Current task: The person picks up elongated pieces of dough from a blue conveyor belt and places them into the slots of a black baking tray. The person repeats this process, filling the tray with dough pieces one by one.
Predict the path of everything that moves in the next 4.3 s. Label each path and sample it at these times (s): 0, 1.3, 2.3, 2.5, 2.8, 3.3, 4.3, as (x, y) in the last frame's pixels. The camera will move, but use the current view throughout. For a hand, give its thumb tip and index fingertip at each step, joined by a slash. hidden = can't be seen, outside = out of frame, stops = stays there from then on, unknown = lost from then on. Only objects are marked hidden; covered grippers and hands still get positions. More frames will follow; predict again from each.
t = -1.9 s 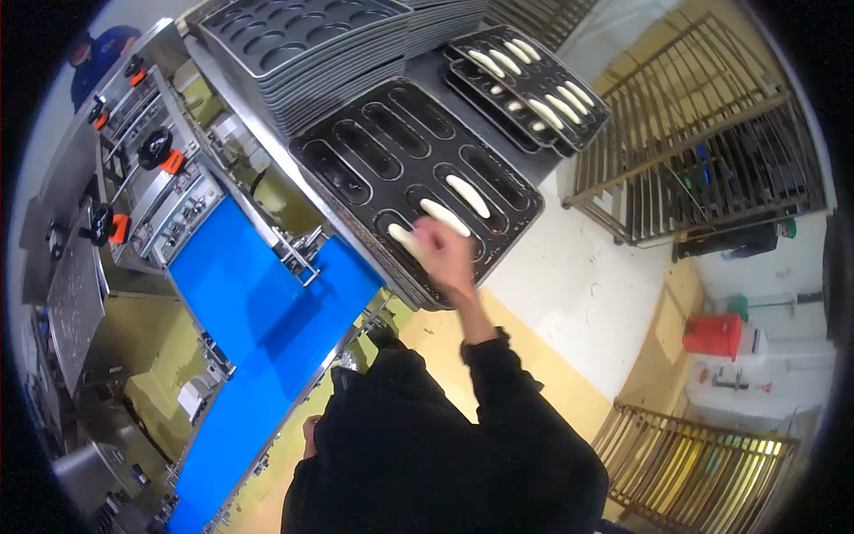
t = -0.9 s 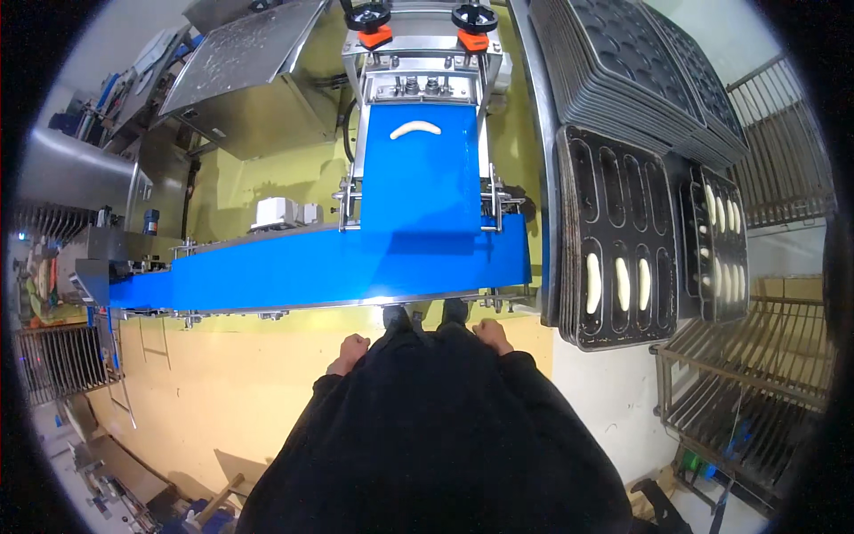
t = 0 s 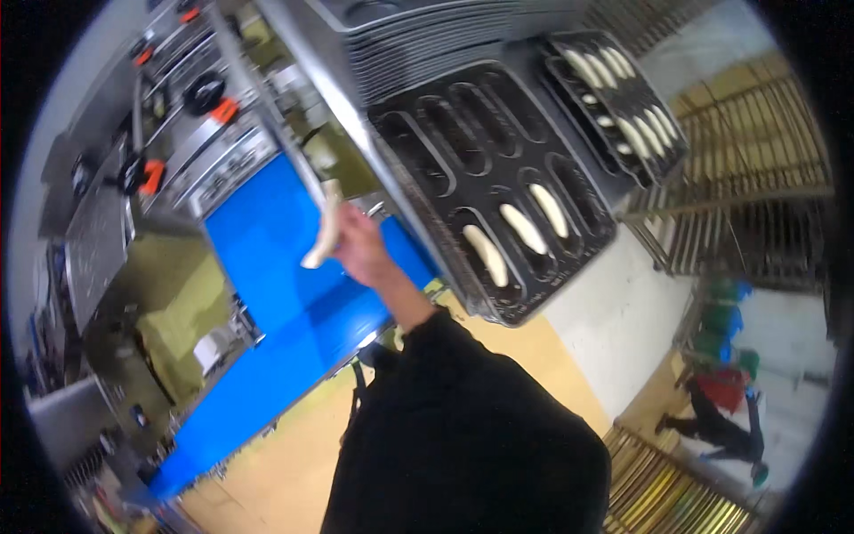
elongated dough piece: (328, 227) (573, 189) stops
elongated dough piece: hidden hidden (202, 261) (202, 261) (202, 261) (231, 254) (393, 148)
left hand: (357, 430)/(359, 436) (342, 386)/(344, 389) (344, 396)/(344, 397) (345, 397)/(344, 398) (346, 401)/(345, 403) (373, 443)/(372, 445) (346, 399)/(344, 401)
right hand: (345, 212)/(337, 206) (411, 319)/(421, 321) (429, 336)/(429, 331) (430, 335)/(430, 330) (418, 331)/(422, 328) (262, 244)/(251, 233) (403, 184)/(409, 162)

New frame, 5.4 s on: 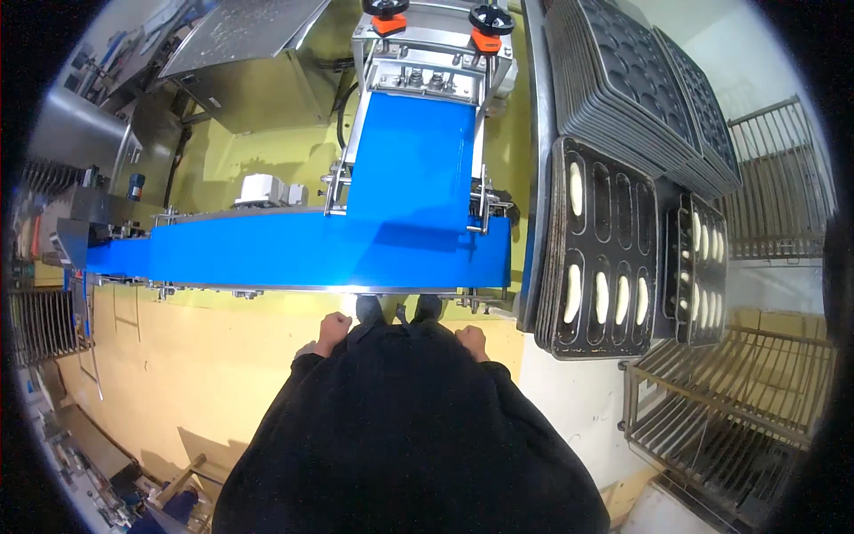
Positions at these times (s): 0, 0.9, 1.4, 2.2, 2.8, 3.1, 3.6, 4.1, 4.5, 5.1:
elongated dough piece: hidden (413, 129) (404, 142) (608, 189) (603, 194) stops
elongated dough piece: hidden hidden hidden hidden hidden hidden (426, 111) (426, 111) (419, 127) (689, 205)
left hand: (351, 319)/(345, 324) (335, 337)/(332, 337) (325, 371)/(323, 374) (354, 313)/(354, 315) (352, 315)/(348, 320) (343, 321)/(340, 324) (347, 314)/(343, 318) (339, 321)/(338, 322) (335, 365)/(333, 370) (341, 315)/(340, 318)
right hand: (457, 331)/(463, 336) (422, 207)/(426, 195) (409, 147)/(408, 148) (601, 203)/(610, 199) (454, 321)/(461, 325) (459, 321)/(464, 328) (458, 319)/(462, 327) (449, 307)/(452, 310) (417, 161)/(423, 145) (672, 206)/(675, 203)

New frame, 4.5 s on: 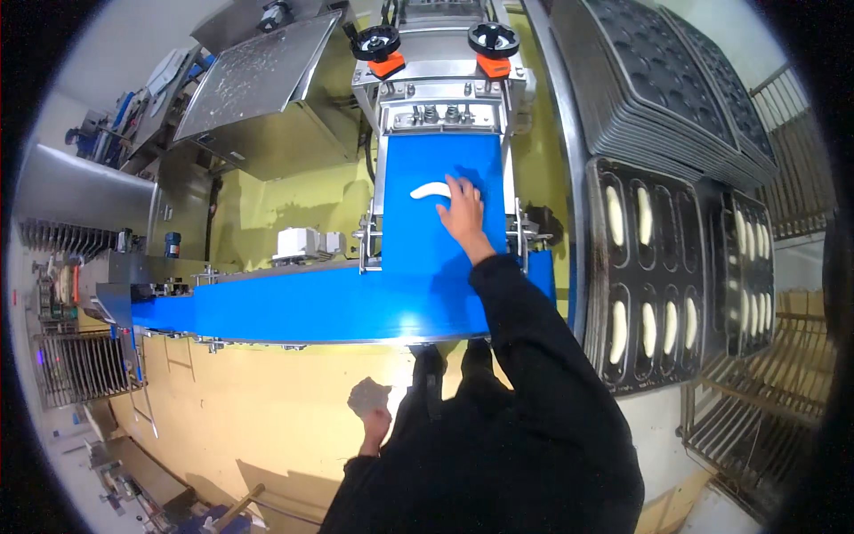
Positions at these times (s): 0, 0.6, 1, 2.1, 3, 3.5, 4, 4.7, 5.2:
elongated dough piece: (435, 190) (735, 230) (686, 223) (669, 226) stops
elongated dough piece: hidden hidden hidden hidden hidden (431, 183) (431, 183) (436, 215) (578, 222)
left hand: (388, 410)/(386, 413) (390, 363)/(389, 365) (401, 359)/(401, 361) (392, 363)/(390, 364) (388, 359)/(387, 360) (383, 366)/(383, 367) (374, 399)/(373, 401) stops
right hand: (446, 207)/(449, 189) (716, 226)/(719, 220) (686, 233)/(688, 235) (519, 369)/(525, 379) (505, 349)/(512, 357) (497, 284)/(494, 283) (487, 251)/(485, 246) (462, 223)/(467, 228) (530, 212)/(522, 207)

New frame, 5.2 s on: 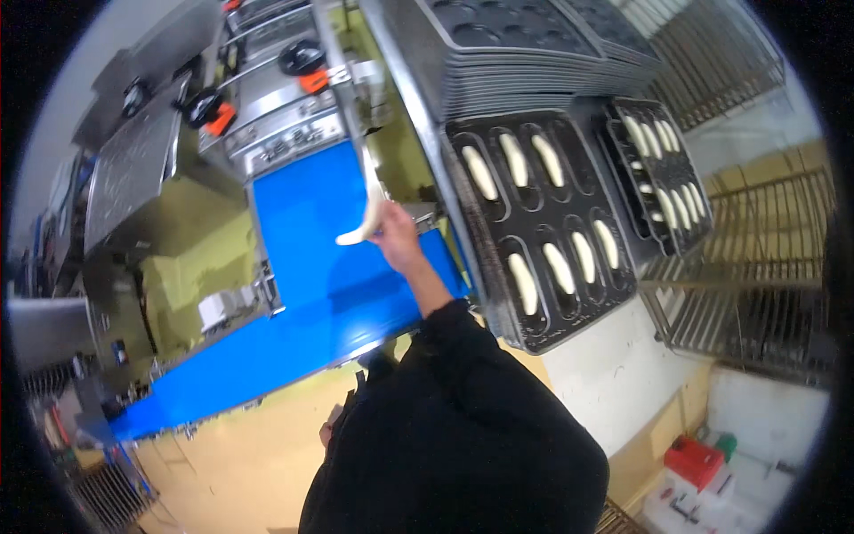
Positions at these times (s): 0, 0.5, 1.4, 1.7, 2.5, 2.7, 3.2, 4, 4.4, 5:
black eight-slot baking tray: (544, 216) (544, 216) (548, 231) (564, 267) (656, 184) (648, 178) (673, 178) stops
elongated dough piece: (607, 243) (607, 243) (615, 257) (631, 292) (688, 149) (681, 143) hidden hidden hidden (685, 146)
elongated dough piece: (480, 174) (480, 174) (481, 192) (499, 238) (645, 225) (645, 229) (685, 223) hidden hidden (683, 222)
elongated dough piece: (515, 160) (515, 160) (516, 175) (534, 217) (634, 187) (632, 193) (674, 193) hidden hidden (672, 192)
elongated dough piece: (550, 159) (550, 159) (552, 174) (567, 212) (628, 155) (625, 158) (666, 165) hidden hidden (664, 163)
elongated dough piece: (371, 214) (584, 134) (596, 164) (611, 204) (645, 135) (635, 135) (668, 150) hidden hidden (654, 141)
elongated dough piece: hidden hidden (322, 191) (322, 191) (322, 191) (322, 191) (322, 191) (337, 296) (331, 332) (540, 230)
left hand: (338, 421)/(336, 424) (352, 344)/(350, 347) (499, 139)/(493, 130) (520, 170)/(508, 169) (638, 177)/(631, 186) (640, 185)/(634, 193) (662, 211)/(656, 204) (441, 464)/(437, 464) (406, 452)/(408, 452) (356, 386)/(355, 385)
right hand: (387, 204)/(379, 202) (580, 137)/(594, 129) (591, 335)/(578, 338) (615, 369)/(601, 370) (717, 185)/(713, 189) (709, 180)/(706, 183) (687, 150)/(686, 146) (338, 312)/(339, 289) (322, 329)/(327, 312) (532, 230)/(543, 216)

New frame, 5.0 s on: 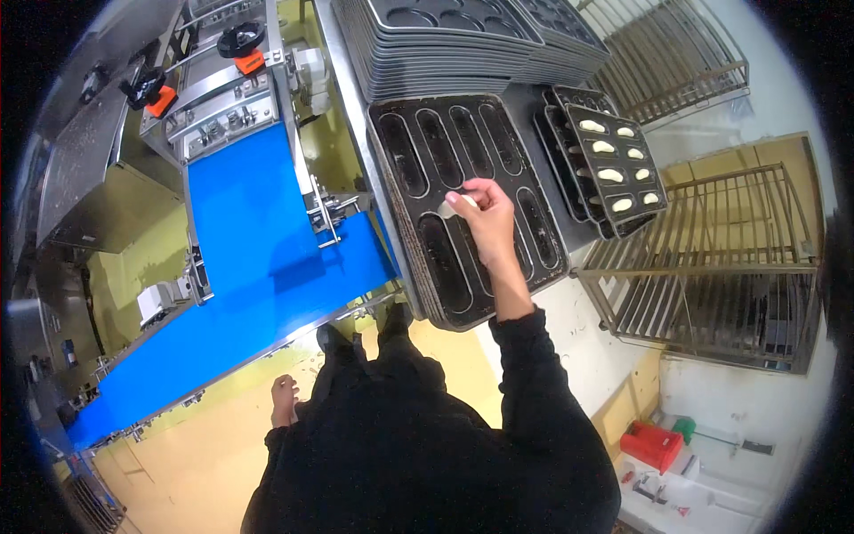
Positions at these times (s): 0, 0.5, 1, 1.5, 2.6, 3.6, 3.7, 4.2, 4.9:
elongated dough piece: (460, 203) (436, 240) (431, 238) (437, 257) (444, 261) stops
elongated dough piece: hidden (256, 185) (256, 185) (256, 185) (516, 234) (489, 246) (485, 243) (482, 249) (482, 249)
elongated dough piece: hidden hidden hidden hidden hidden (240, 175) (240, 175) (240, 175) (306, 215)
left hand: (290, 378)/(289, 377) (298, 364)/(299, 364) (300, 333)/(311, 291) (287, 318)/(306, 301) (260, 350)/(263, 353) (291, 356)/(289, 363) (287, 359)/(286, 366) (283, 370)/(286, 373) (287, 428)/(287, 428)
right hand: (451, 202)/(464, 190) (446, 273)/(453, 292) (436, 237)/(447, 228) (446, 250)/(449, 241) (502, 242)/(511, 231) (466, 266)/(473, 262) (491, 248)/(499, 244) (405, 231)/(414, 235) (326, 214)/(318, 208)

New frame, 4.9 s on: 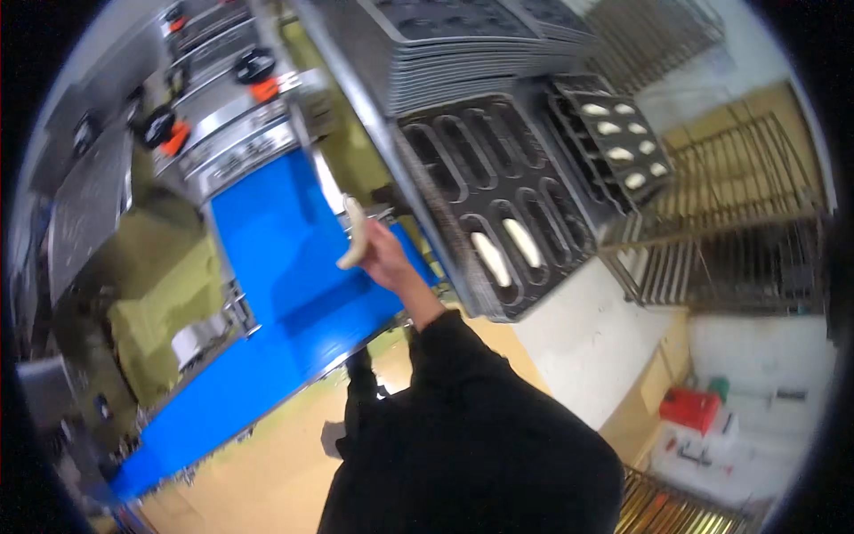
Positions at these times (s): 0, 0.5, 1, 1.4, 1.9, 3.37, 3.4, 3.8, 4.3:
elongated dough piece: (635, 180) (635, 180) (635, 180) (614, 188) (611, 188) hidden hidden (633, 178) (633, 178)
elongated dough piece: (619, 154) (619, 154) (619, 154) (598, 160) (591, 160) hidden hidden (617, 153) (617, 153)
elongated dough piece: (608, 128) (608, 128) (608, 128) (592, 129) (580, 130) hidden hidden (604, 126) (604, 126)
elongated dough piece: (595, 109) (595, 109) (595, 109) (584, 110) (570, 110) hidden hidden (590, 109) (590, 109)
elongated dough piece: (356, 234) (543, 217) (544, 227) stops
elongated dough piece: hidden hidden hidden hidden (556, 96) (556, 96) (283, 275) (397, 247) (570, 197)
left hand: (348, 446)/(347, 446) (393, 368)/(390, 368) (594, 251)/(589, 246) (598, 144)/(583, 150) (587, 150)/(577, 154) (480, 467)/(483, 464) (476, 472)/(479, 469) (342, 456)/(341, 453) (315, 422)/(313, 420)
right hand: (373, 230)/(362, 225) (540, 230)/(546, 214) (643, 192)/(639, 202) (662, 141)/(662, 147) (648, 126)/(647, 137) (291, 271)/(280, 242) (291, 270)/(280, 246) (414, 234)/(391, 232) (587, 208)/(593, 199)

